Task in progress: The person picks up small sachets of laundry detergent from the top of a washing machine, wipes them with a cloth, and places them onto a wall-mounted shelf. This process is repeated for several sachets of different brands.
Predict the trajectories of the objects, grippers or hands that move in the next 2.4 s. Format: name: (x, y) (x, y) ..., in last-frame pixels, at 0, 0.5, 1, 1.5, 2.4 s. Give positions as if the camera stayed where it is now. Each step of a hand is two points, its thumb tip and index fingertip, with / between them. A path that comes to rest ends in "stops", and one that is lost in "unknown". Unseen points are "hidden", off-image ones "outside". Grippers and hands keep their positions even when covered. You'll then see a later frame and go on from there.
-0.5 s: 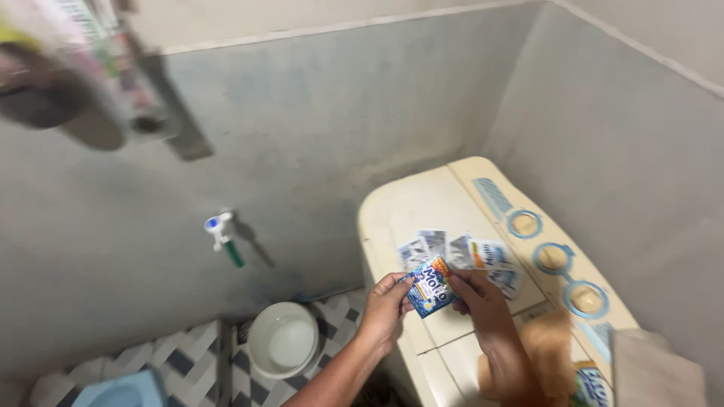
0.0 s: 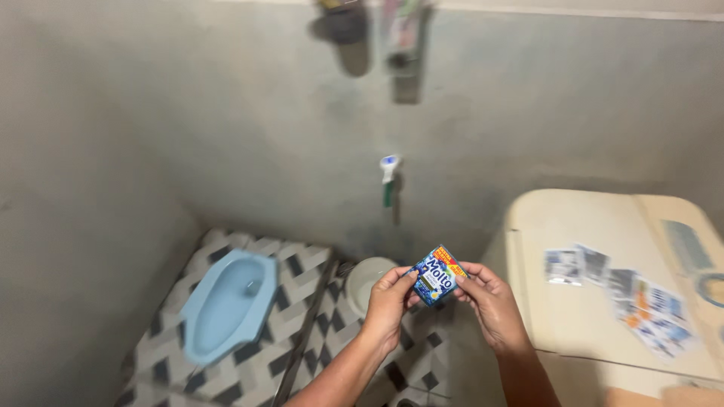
blue Molto sachet: (437, 275) (281, 305) (141, 331) outside outside
left hand: (413, 273)/(419, 273) (255, 317)/(262, 311) (109, 350)/(118, 342) outside outside
right hand: (459, 278)/(455, 267) (300, 298)/(298, 289) (162, 325)/(160, 324) (14, 329)/(18, 326) outside

